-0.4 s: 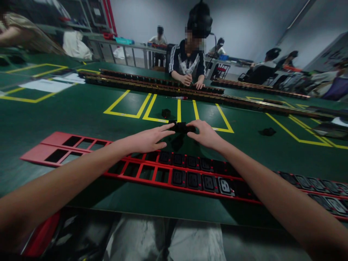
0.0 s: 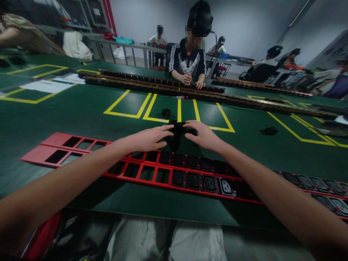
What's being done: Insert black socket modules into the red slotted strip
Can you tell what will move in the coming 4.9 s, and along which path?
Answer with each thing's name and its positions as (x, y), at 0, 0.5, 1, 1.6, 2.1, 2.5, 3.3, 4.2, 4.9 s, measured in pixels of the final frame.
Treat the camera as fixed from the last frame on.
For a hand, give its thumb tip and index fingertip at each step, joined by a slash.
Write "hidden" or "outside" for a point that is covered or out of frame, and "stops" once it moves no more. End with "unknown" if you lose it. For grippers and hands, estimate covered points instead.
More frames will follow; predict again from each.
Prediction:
black socket module: (172, 125) (173, 126) (169, 125) (171, 124) (174, 124) (172, 124) (171, 125) (166, 131) (163, 132)
left hand: (166, 143)/(173, 136) (165, 138)/(169, 135) (163, 139)/(171, 129) (166, 141)/(174, 129) (164, 141)/(174, 128) (164, 141)/(171, 129) (164, 141)/(169, 128) (165, 137)/(171, 130) (164, 137)/(168, 131)

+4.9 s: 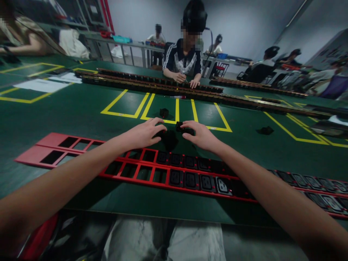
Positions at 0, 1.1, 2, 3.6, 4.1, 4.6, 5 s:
black socket module: (161, 132) (155, 148) (155, 151) (160, 157) (161, 157) (161, 157) hidden
left hand: (161, 137)/(166, 131) (156, 153)/(166, 149) (159, 154)/(157, 151) (170, 147)/(157, 152) stops

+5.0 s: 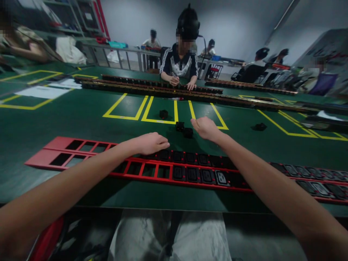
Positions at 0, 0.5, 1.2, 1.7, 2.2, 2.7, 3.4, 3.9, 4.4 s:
black socket module: (188, 133) (188, 133) (179, 135) (179, 135) (180, 135) (182, 136) (168, 159) (164, 170) (164, 169)
left hand: (171, 145)/(160, 149) (170, 145)/(160, 149) (169, 145)/(166, 145) (171, 146)/(163, 150) (170, 151)/(164, 153) (170, 152)/(164, 154) (165, 148)/(160, 152) stops
right hand: (190, 119)/(196, 131) (185, 127)/(190, 128) (184, 142)/(176, 131) (180, 139)/(175, 132) (183, 141)/(175, 131) (183, 142)/(178, 134) (167, 173)/(162, 157) (165, 186)/(156, 168) (166, 186)/(155, 166)

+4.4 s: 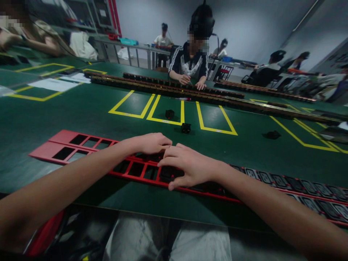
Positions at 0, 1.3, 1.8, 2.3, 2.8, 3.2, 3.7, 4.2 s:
right hand: (168, 192)/(158, 168) (169, 187)/(156, 169) (168, 188)/(159, 172) (170, 187)/(159, 171) (169, 188)/(158, 170) (170, 171)/(169, 173) (171, 162)/(170, 165) (186, 133)/(185, 124)

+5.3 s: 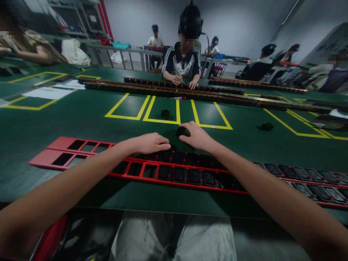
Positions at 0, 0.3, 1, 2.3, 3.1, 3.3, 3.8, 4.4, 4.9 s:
right hand: (181, 136)/(179, 127) (180, 137)/(180, 128) (181, 137)/(178, 125) (186, 138)/(179, 131) stops

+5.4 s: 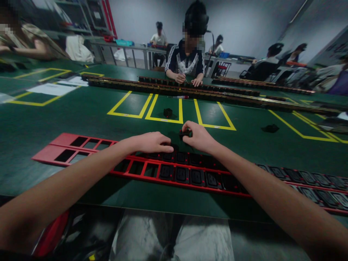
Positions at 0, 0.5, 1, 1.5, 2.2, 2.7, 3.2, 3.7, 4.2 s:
black socket module: (185, 135) (182, 131) (176, 131) (174, 133) (172, 138) (175, 139) (175, 140) (175, 143) (172, 145)
left hand: (174, 150)/(163, 150) (174, 149)/(164, 150) (173, 138)/(174, 131) (172, 140)/(168, 132) (174, 147)/(163, 139) (170, 144)/(165, 147) (168, 143)/(164, 148) stops
right hand: (185, 136)/(183, 133) (184, 136)/(174, 127) (184, 137)/(172, 124) (183, 135)/(179, 132) (174, 144)/(176, 136) (177, 141)/(178, 135) (176, 143)/(177, 138) (176, 146)/(176, 140) (176, 149)/(174, 142)

